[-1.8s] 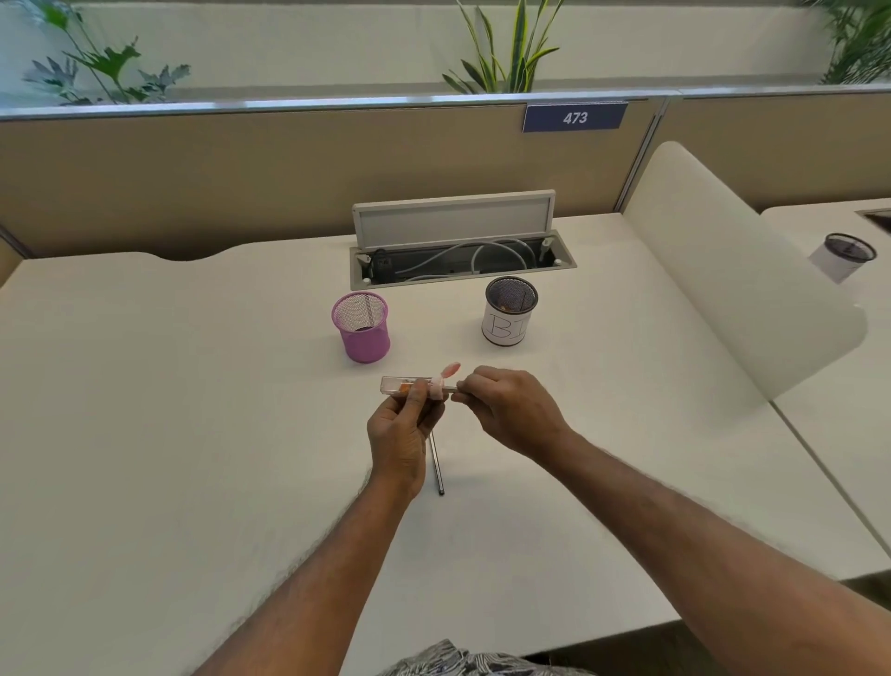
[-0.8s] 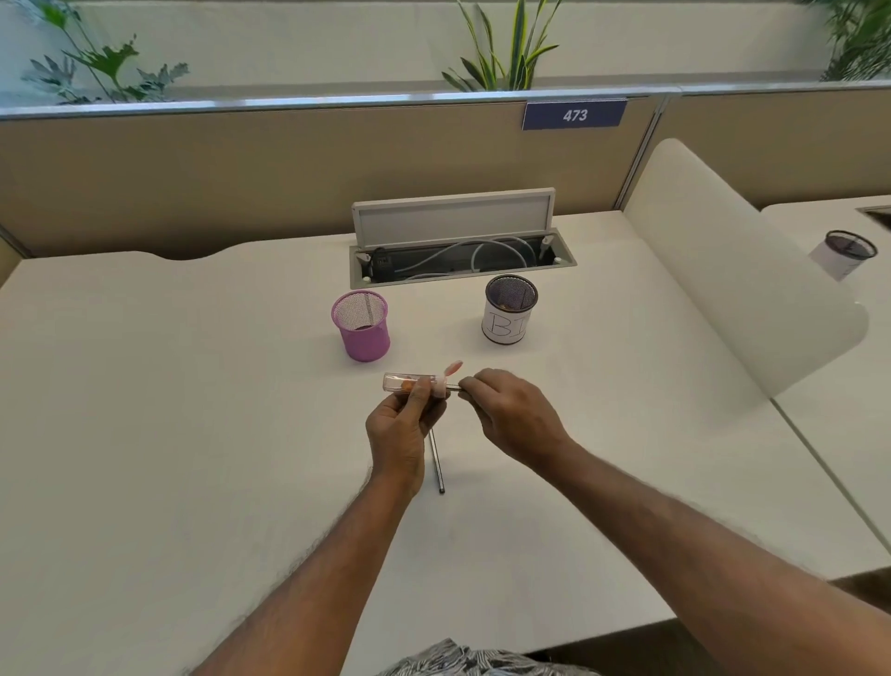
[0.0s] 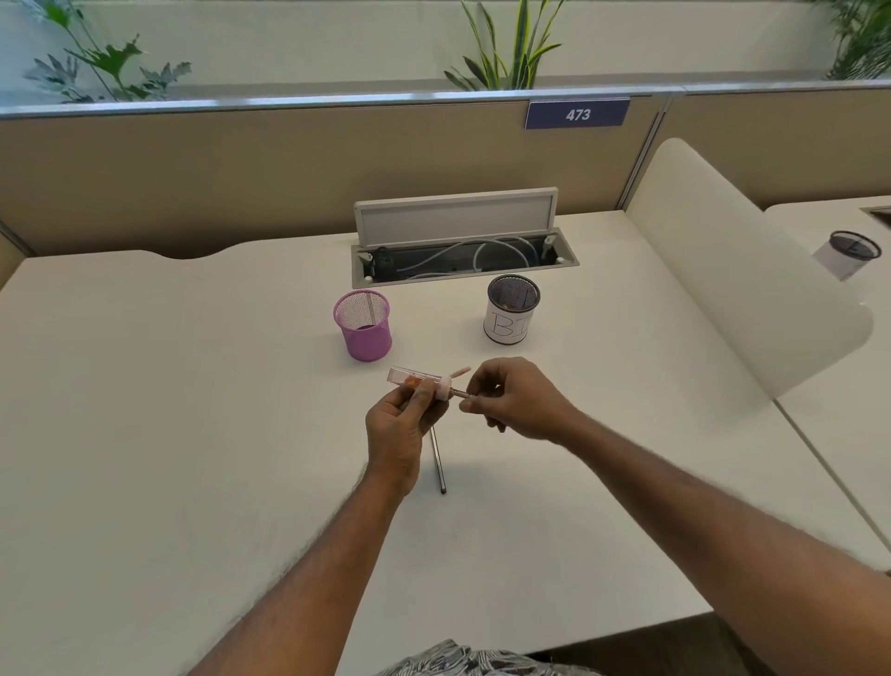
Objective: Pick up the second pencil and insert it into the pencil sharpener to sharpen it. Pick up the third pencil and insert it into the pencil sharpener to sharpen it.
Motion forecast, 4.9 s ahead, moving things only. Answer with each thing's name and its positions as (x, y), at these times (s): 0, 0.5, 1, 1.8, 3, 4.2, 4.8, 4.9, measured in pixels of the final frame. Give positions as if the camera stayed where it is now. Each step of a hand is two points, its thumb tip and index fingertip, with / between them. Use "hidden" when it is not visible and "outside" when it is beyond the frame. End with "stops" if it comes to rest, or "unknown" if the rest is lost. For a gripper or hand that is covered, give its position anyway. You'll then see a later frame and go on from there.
clear pencil sharpener body: (411, 379) (412, 382) (419, 382) (410, 382) (414, 385) (379, 391) (371, 400) (368, 400)
pink pencil sharpener cap: (443, 387) (445, 389) (450, 391) (442, 393) (445, 397) (409, 398) (400, 407) (399, 408)
medium silver and black pencil: (466, 396) (465, 394) (467, 398) (461, 401) (459, 407) (495, 419) (481, 403) (485, 405)
left hand: (427, 383)/(438, 380) (430, 384)/(441, 383) (433, 388)/(447, 382) (425, 389)/(438, 387) (427, 393)/(440, 390) (393, 396)/(409, 394) (384, 405)/(399, 402) (382, 405)/(397, 402)
right hand: (464, 405)/(475, 401) (467, 393)/(478, 400) (468, 399)/(470, 417) (462, 396)/(469, 415) (458, 403)/(460, 421) (490, 429)/(488, 429) stops

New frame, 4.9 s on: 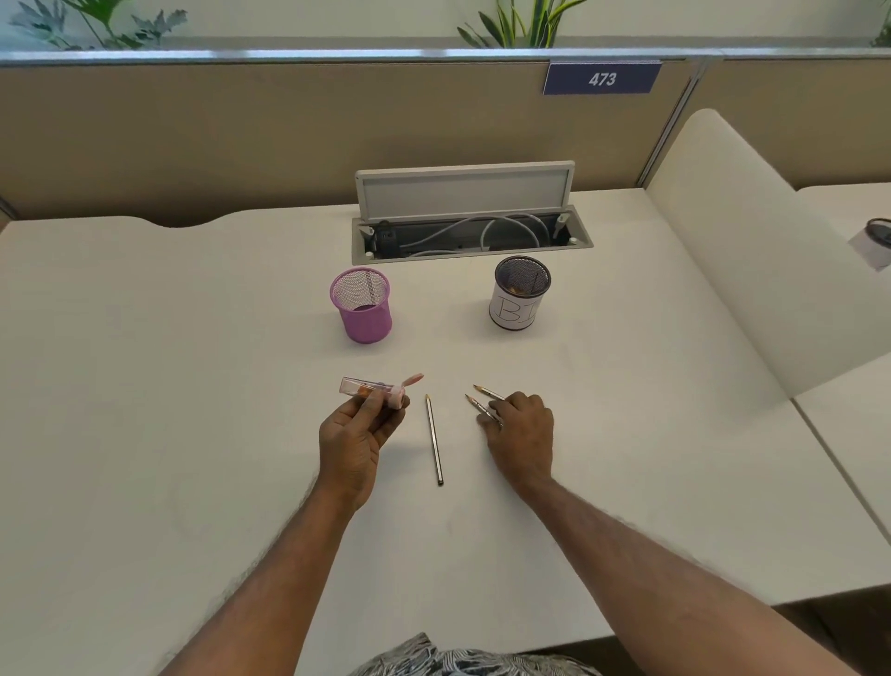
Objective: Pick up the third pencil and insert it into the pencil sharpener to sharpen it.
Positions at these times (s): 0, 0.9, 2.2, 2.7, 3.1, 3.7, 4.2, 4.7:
clear pencil sharpener body: (363, 389) (358, 384) (377, 391) (390, 372) (386, 379) (390, 369) (384, 380) (390, 369)
pink pencil sharpener cap: (395, 397) (390, 390) (412, 388) (424, 384) stops
medium silver and black pencil: (487, 413) (482, 493) stops
long silver and black pencil: (434, 440) (444, 443) (441, 391) (474, 412) (454, 388) (466, 408) (453, 391) (471, 405)
left hand: (378, 394)/(394, 392) (371, 389)/(388, 385) (396, 388)/(412, 382) (407, 383)/(423, 373) stops
right hand: (487, 420)/(493, 413) (454, 455)/(446, 439) (464, 391)/(458, 386) (452, 408)/(458, 424) (467, 387)/(479, 390) (451, 414)/(457, 417) (463, 391)/(474, 392) (453, 418)/(461, 406)

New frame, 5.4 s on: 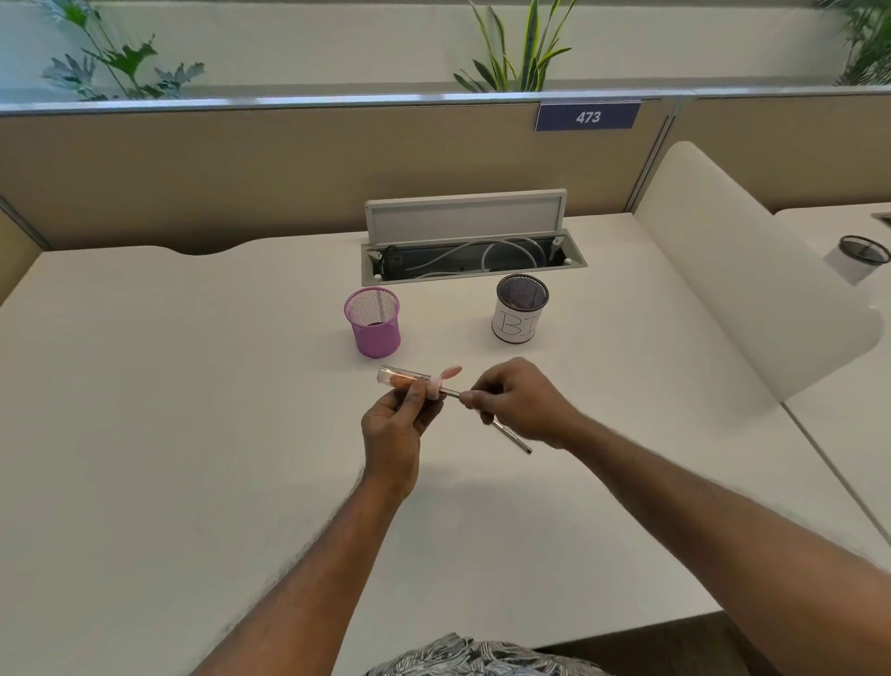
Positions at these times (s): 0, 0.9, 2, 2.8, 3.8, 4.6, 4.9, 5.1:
long silver and black pencil: (466, 397) (474, 394) (469, 397) (492, 409) (494, 418) (477, 403) (472, 391) (462, 384)
left hand: (421, 384)/(436, 384) (421, 381)/(438, 382) (424, 384)/(439, 383) (427, 388)/(443, 383) (405, 381)/(411, 370) stops
right hand: (461, 393)/(472, 408) (463, 396)/(480, 405) (465, 399)/(474, 409) (479, 397)/(477, 424) (476, 412)/(484, 414) (466, 405)/(475, 407) (466, 391)/(471, 388) (472, 386)/(477, 386)

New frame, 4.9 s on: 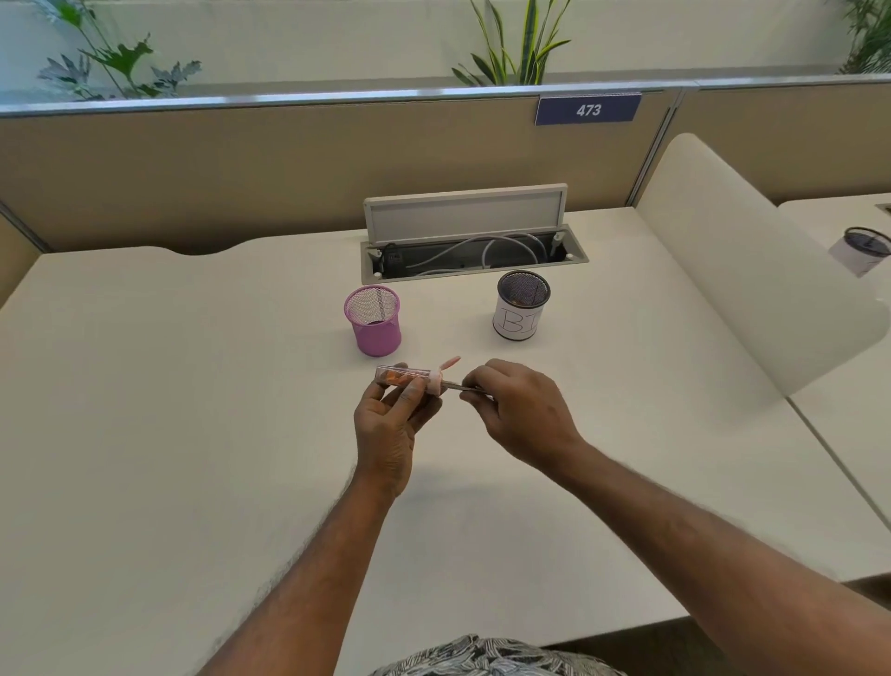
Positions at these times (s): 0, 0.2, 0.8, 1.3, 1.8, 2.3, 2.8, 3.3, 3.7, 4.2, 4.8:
clear pencil sharpener body: (401, 376) (403, 375) (403, 376) (411, 378) (407, 377) (410, 380) (410, 383) (379, 380) (379, 385) (372, 399) (370, 397)
pink pencil sharpener cap: (434, 382) (436, 381) (436, 382) (444, 388) (441, 383) (444, 387) (443, 393) (411, 383) (411, 388) (403, 401) (400, 401)
long silver and black pencil: (473, 390) (463, 383) (467, 390) (469, 396) (469, 391) (478, 391) (465, 401) (496, 405) (495, 409) (472, 426) (466, 425)
left hand: (420, 381)/(417, 370) (419, 381)/(416, 368) (421, 383)/(416, 368) (426, 388)/(419, 370) (427, 386)/(418, 371) (426, 390)/(418, 374) (426, 393)/(418, 371) (398, 385)/(392, 367) (396, 390)/(392, 380) (390, 403)/(389, 395) (388, 402)/(383, 391)
right hand: (467, 390)/(473, 387) (473, 385)/(478, 385) (462, 394)/(471, 398) (470, 405)/(477, 411) (467, 392)/(467, 389) (466, 393)/(465, 403) (464, 397)/(468, 417) (488, 397)/(486, 411) (487, 410)/(490, 413) (476, 432)/(475, 432) (467, 428)/(473, 429)

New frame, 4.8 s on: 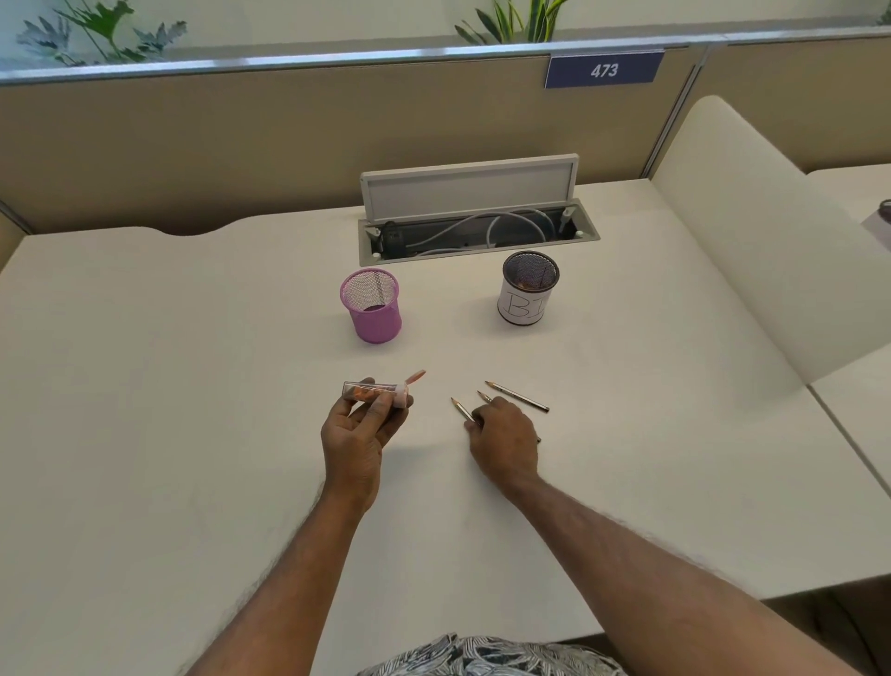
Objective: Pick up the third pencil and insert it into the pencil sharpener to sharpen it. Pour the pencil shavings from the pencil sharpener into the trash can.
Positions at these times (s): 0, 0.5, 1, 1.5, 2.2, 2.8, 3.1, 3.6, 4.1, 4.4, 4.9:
clear pencil sharpener body: (368, 392) (387, 407) (411, 392) (434, 352) (453, 341) (507, 312) (538, 282) (540, 253) (546, 256) stops
pink pencil sharpener cap: (400, 396) (419, 407) (442, 387) (459, 329) (471, 318) (520, 289) (541, 257) (540, 241) stops
long silver and black pencil: (469, 415) (482, 430) stops
left hand: (386, 397)/(381, 385) (404, 412)/(386, 390) (425, 393)/(411, 376) (421, 367)/(424, 344) (454, 363)/(443, 336) (501, 321)/(493, 297) (527, 249)/(538, 225) (536, 245)/(548, 232) (537, 249)/(548, 239) (540, 240)/(549, 242) (538, 230)/(541, 247)
right hand: (470, 419)/(476, 419) (460, 448)/(464, 434) (439, 397)/(450, 352) (460, 344)/(461, 320) (474, 331)/(481, 280) (502, 307)/(524, 268) (536, 274)/(548, 229) (548, 244)/(540, 239) (553, 251)/(548, 239) (550, 251)/(543, 247) (546, 251)/(538, 250)

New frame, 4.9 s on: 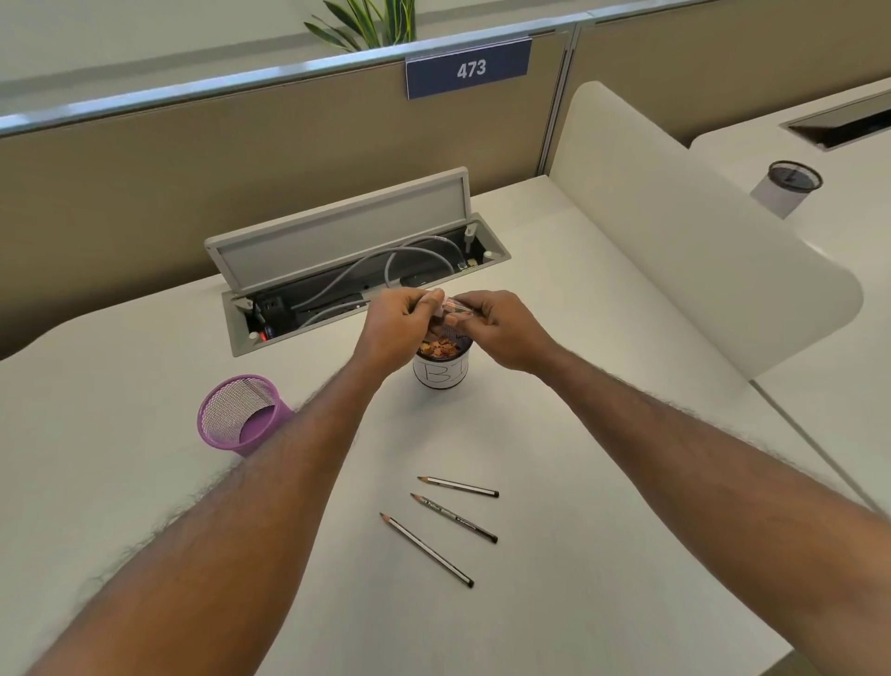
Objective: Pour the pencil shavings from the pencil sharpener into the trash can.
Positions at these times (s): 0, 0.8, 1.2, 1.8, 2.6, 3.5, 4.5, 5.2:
clear pencil sharpener body: (458, 312) (459, 310) (458, 315) (461, 317) (461, 298) (463, 295) (463, 289) (467, 287)
pink pencil sharpener cap: (441, 305) (440, 303) (437, 310) (423, 314) (424, 322) (419, 315) stops
left hand: (435, 290)/(444, 307) (435, 299)/(445, 299) (432, 306)/(445, 307) (426, 308)/(424, 302) (428, 328)/(433, 306) (422, 320)/(428, 299) (412, 324)/(417, 298) (416, 333)/(420, 304)
right hand: (451, 314)/(442, 310) (449, 312)/(439, 314) (451, 320)/(442, 320) (453, 323)/(450, 306) (452, 318)/(450, 289) (453, 308)/(454, 279) (457, 299)/(467, 269) (461, 297)/(474, 267)

